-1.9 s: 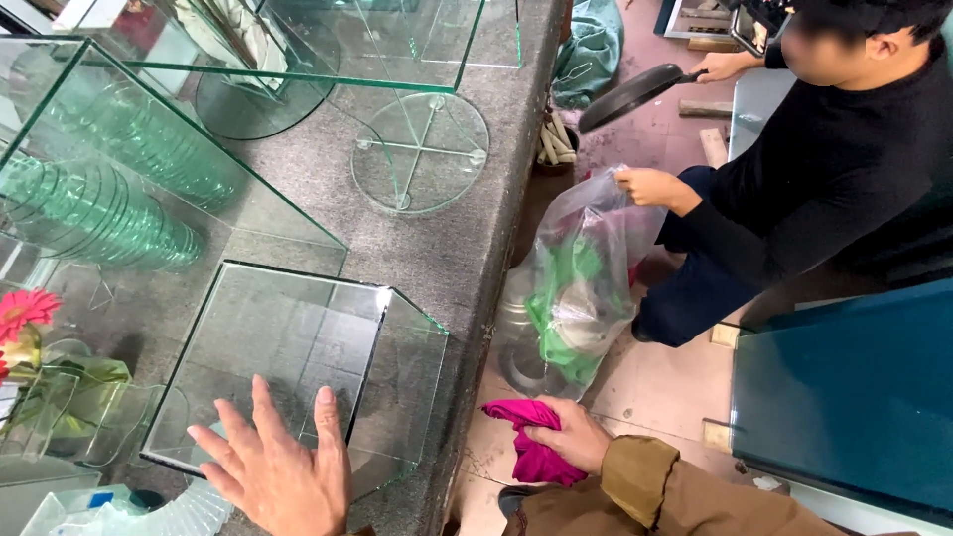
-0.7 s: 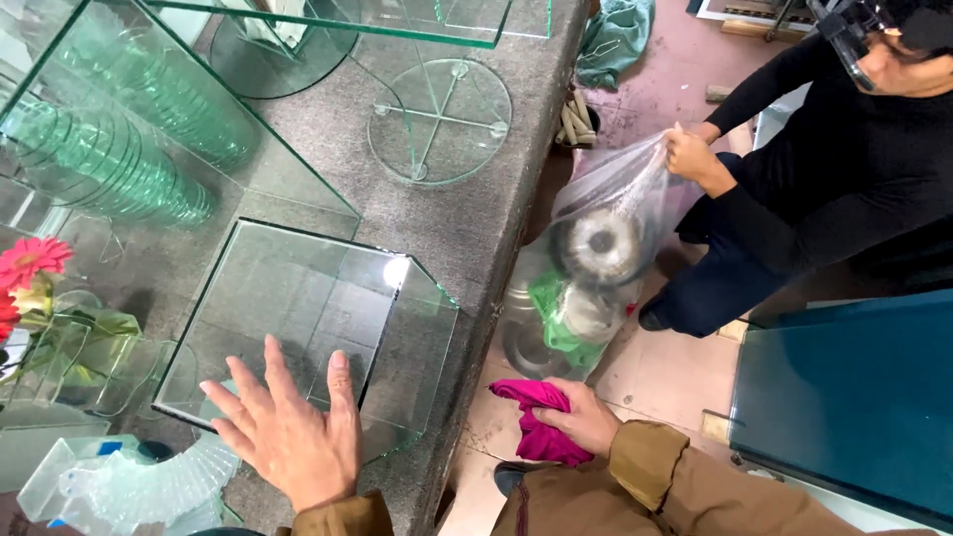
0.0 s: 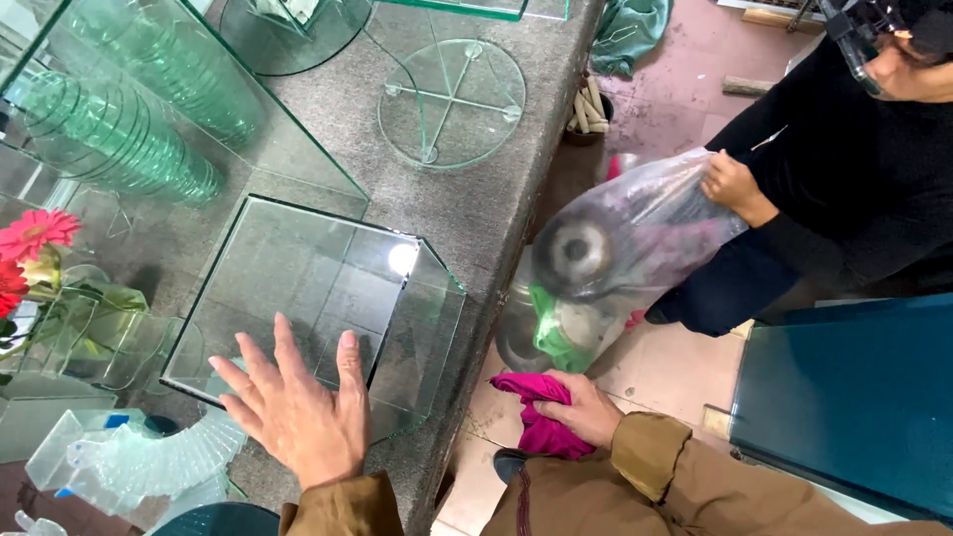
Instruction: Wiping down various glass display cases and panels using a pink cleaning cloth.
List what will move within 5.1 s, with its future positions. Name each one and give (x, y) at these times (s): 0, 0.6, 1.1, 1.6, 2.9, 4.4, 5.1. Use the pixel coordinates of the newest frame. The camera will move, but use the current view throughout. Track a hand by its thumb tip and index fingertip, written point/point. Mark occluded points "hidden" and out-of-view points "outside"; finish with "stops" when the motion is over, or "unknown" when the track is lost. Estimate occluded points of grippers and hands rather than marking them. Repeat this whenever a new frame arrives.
pink cleaning cloth: (542, 417) (542, 418) (542, 418) (542, 418) (576, 418) (668, 449) (670, 465)
right hand: (536, 404)/(530, 396) (535, 406)/(528, 394) (535, 406)/(528, 396) (534, 407)/(529, 397) (542, 394)/(539, 384) (660, 441)/(672, 441) (660, 452)/(675, 451)

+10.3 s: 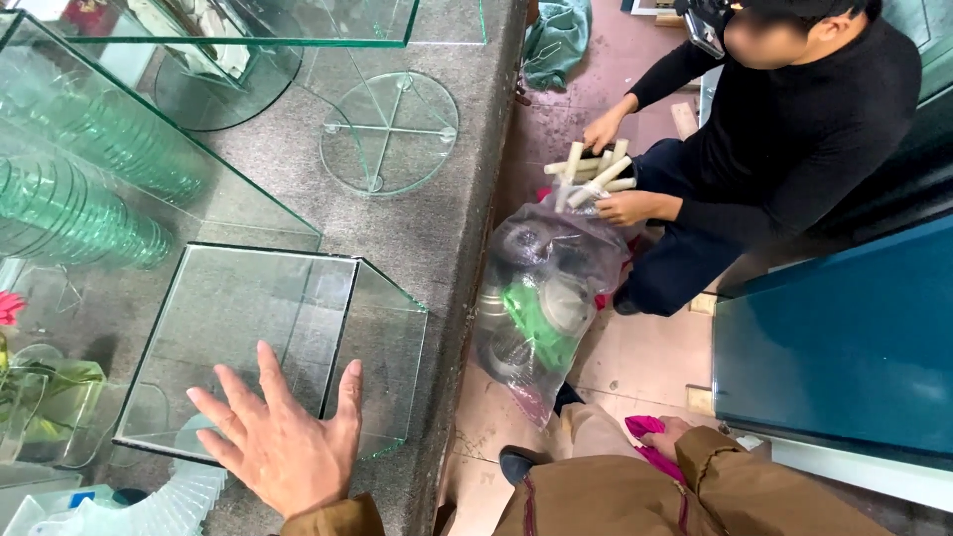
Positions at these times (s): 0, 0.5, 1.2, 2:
pink cleaning cloth: (651, 445) (651, 445) (641, 430) (423, 242)
left hand: (357, 368)/(258, 348) (358, 370)/(258, 348) (353, 373)/(251, 351) outside
right hand: (638, 435)/(653, 426) (637, 435)/(652, 428) (625, 415)/(628, 407) (417, 201)/(412, 183)

